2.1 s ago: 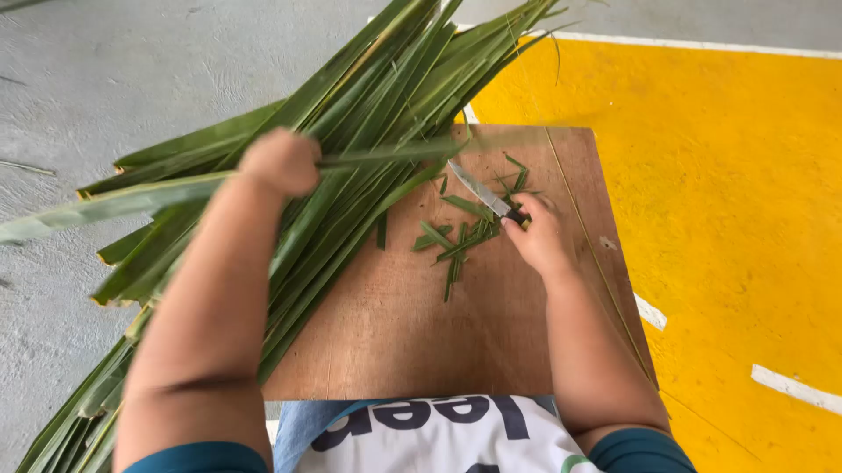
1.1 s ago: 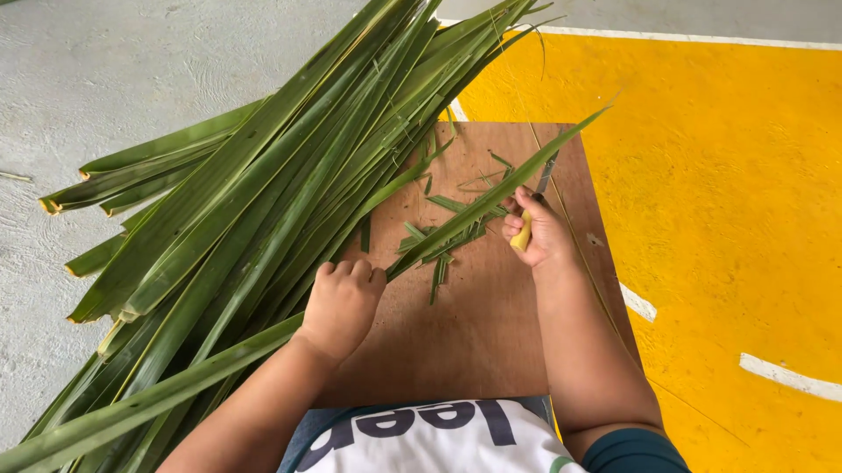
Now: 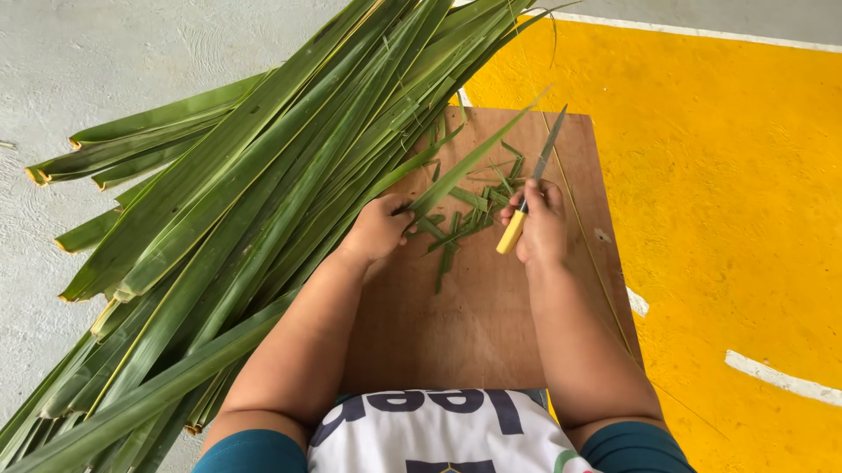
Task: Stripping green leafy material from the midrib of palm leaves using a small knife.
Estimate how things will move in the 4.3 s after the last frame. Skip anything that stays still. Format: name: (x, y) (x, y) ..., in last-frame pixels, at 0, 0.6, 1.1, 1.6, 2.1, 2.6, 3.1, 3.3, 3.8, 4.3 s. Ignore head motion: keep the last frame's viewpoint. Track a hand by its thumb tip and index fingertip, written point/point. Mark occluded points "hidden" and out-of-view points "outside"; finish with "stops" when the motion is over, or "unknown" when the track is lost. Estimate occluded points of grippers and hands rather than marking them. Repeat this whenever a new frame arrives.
small knife with yellow and black handle: (534, 180) (447, 227) (440, 224) (453, 200) (548, 177) (612, 170) (439, 232) (439, 233) (437, 226) (498, 191)
left hand: (412, 212)/(416, 211) (420, 207)/(416, 210) (418, 205)/(425, 210) (421, 208)/(427, 216) (408, 215)/(408, 219) (398, 203)/(396, 207) (403, 207)/(401, 210) (405, 210)/(400, 216) (407, 218)/(404, 218) (404, 204)/(399, 205)
right hand: (537, 180)/(528, 181) (446, 234)/(435, 214) (438, 242)/(431, 204) (452, 224)/(454, 189) (531, 178)/(547, 148) (602, 172)/(649, 152) (439, 243)/(436, 224) (438, 242)/(434, 224) (436, 233)/(433, 217) (494, 196)/(501, 178)

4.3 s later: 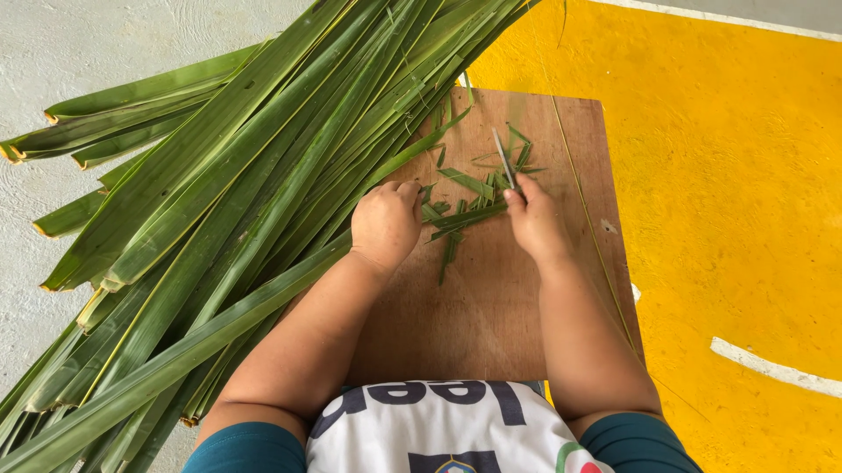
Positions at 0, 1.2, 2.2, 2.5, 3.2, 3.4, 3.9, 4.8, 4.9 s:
small knife with yellow and black handle: (512, 187) (502, 202) (452, 204) (471, 197) (449, 230) (449, 229) (458, 211) (494, 193) (496, 193)
long green palm leaf: (250, 311) (245, 313) (233, 330) (233, 332) (239, 326) (239, 325) (240, 320) stops
left hand: (418, 196)/(412, 196) (419, 196)/(406, 209) (426, 197)/(420, 215) (428, 197)/(421, 215) (415, 207)/(413, 207) (416, 207)/(412, 212) (428, 207)/(417, 211) stops
right hand: (507, 192)/(515, 174) (503, 188)/(503, 153) (453, 220)/(455, 185) (467, 209)/(471, 175) (447, 243)/(447, 211) (448, 238)/(451, 219) (456, 221)/(465, 209) (492, 193)/(482, 181) (495, 193)/(485, 178)

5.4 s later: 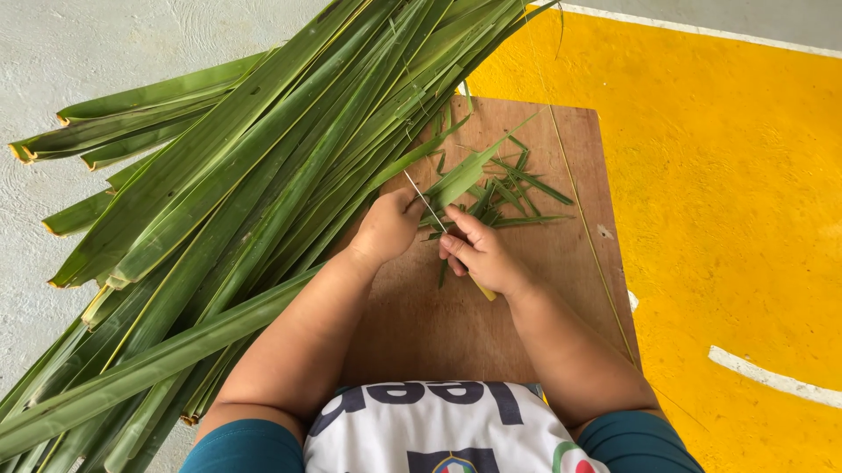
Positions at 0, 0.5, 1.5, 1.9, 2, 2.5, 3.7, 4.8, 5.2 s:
small knife with yellow and black handle: (447, 234) (450, 224) (553, 176) (453, 238) (452, 238) (448, 232) (510, 205) (451, 232) (450, 226)
left hand: (423, 201)/(421, 206) (421, 198)/(431, 201) (429, 207)/(425, 221) (416, 209)/(413, 209) (412, 214)/(415, 211) (424, 220)/(418, 223) (427, 207)/(417, 214) (424, 203)/(413, 215) (424, 202)/(430, 203)
right hand: (445, 241)/(441, 205) (449, 236)/(444, 199) (538, 177)/(556, 144) (454, 243)/(443, 225) (448, 246)/(437, 231) (448, 241)/(442, 232) (509, 192)/(498, 178) (449, 235)/(440, 214) (446, 237)/(442, 214)

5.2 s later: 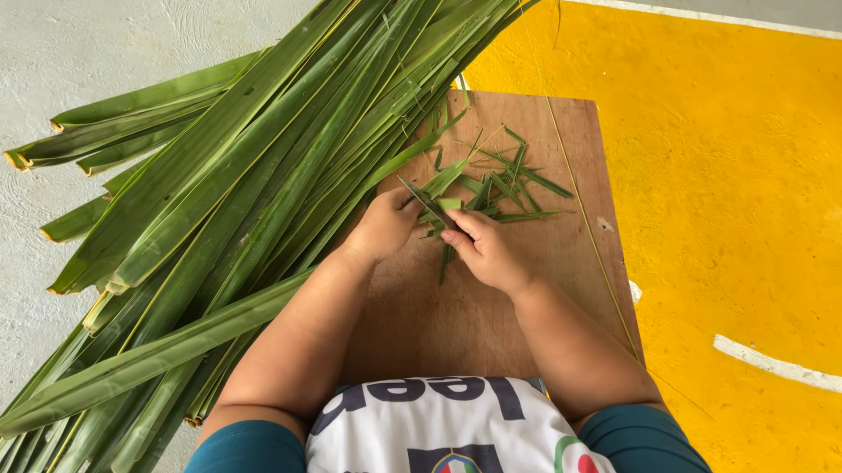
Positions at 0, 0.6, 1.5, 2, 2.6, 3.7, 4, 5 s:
small knife with yellow and black handle: (449, 222) (481, 211) (452, 208) (517, 206) (464, 227) (508, 206) (495, 200) (500, 200)
long green palm leaf: (230, 322) (230, 326) (226, 320) (227, 318) (240, 314) (242, 287) (257, 292) (258, 287)
left hand: (422, 198)/(428, 200) (420, 194)/(416, 210) (426, 196)/(434, 207) (421, 208)/(417, 211) (424, 207)/(415, 213) (420, 217)/(420, 207) (483, 359)/(537, 307) (504, 277)/(506, 222)
right hand: (445, 234)/(440, 210) (478, 212)/(485, 165) (453, 219)/(450, 183) (504, 194)/(514, 152) (458, 229)/(446, 202) (501, 187)/(500, 185) (504, 182)/(485, 184) (505, 185)/(483, 185)

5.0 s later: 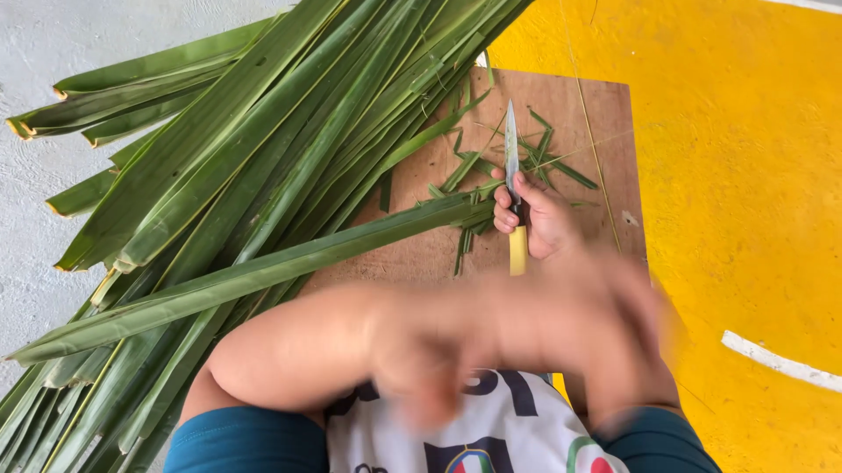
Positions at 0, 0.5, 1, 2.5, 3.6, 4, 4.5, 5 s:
small knife with yellow and black handle: (514, 191) (552, 185) (473, 217) (483, 213) (475, 189) (480, 188) (479, 204) (460, 225)
long green palm leaf: (263, 269) (240, 283) (243, 274) (255, 276) (251, 285) stops
left hand: (528, 271)/(533, 213) (426, 202)/(415, 196) (427, 205)/(428, 197) (428, 184)/(407, 194) (431, 185)/(422, 199) (431, 183)/(418, 199) (415, 179)/(402, 194) (419, 199)/(412, 195)
right hand: (521, 175)/(497, 174) (559, 166)/(558, 166) (466, 216)/(456, 187) (486, 204)/(473, 194) (475, 205)/(478, 169) (480, 202)/(484, 172) (478, 211)/(481, 166) (455, 231)/(469, 174)

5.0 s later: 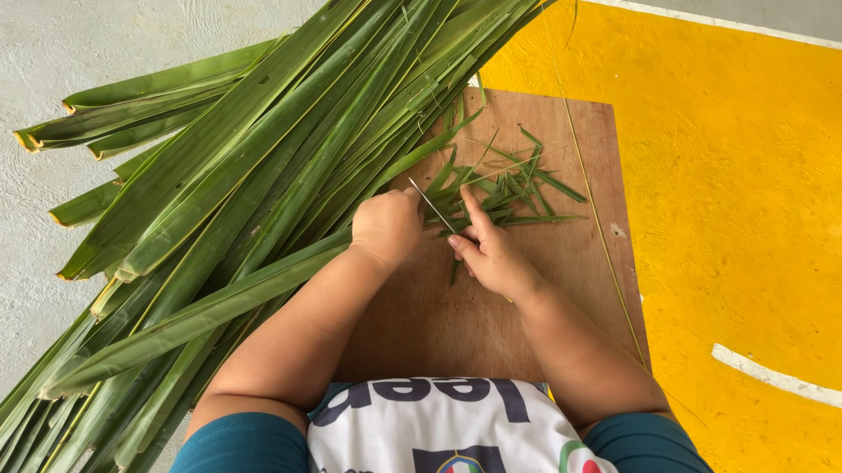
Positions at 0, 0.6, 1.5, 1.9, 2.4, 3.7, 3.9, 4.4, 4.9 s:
small knife with yellow and black handle: (457, 235) (455, 236) (447, 228) (447, 219) (454, 211) (470, 226) (458, 229) (458, 219) (508, 191)
long green palm leaf: (247, 293) (250, 289) (244, 292) (244, 288) (258, 277) (277, 263) stops
left hand: (416, 210)/(409, 206) (413, 213)/(409, 210) (417, 221)/(413, 216) (425, 225)/(421, 220) (425, 220)/(423, 216) (422, 194)/(407, 199) (423, 196)/(408, 203) stops
right hand: (452, 241)/(465, 186) (449, 244)/(467, 186) (443, 236)/(464, 183) (445, 231)/(465, 178) (457, 223)/(465, 184) (471, 218)/(461, 197) (455, 225)/(446, 205) (454, 228)/(453, 194) (502, 201)/(519, 161)

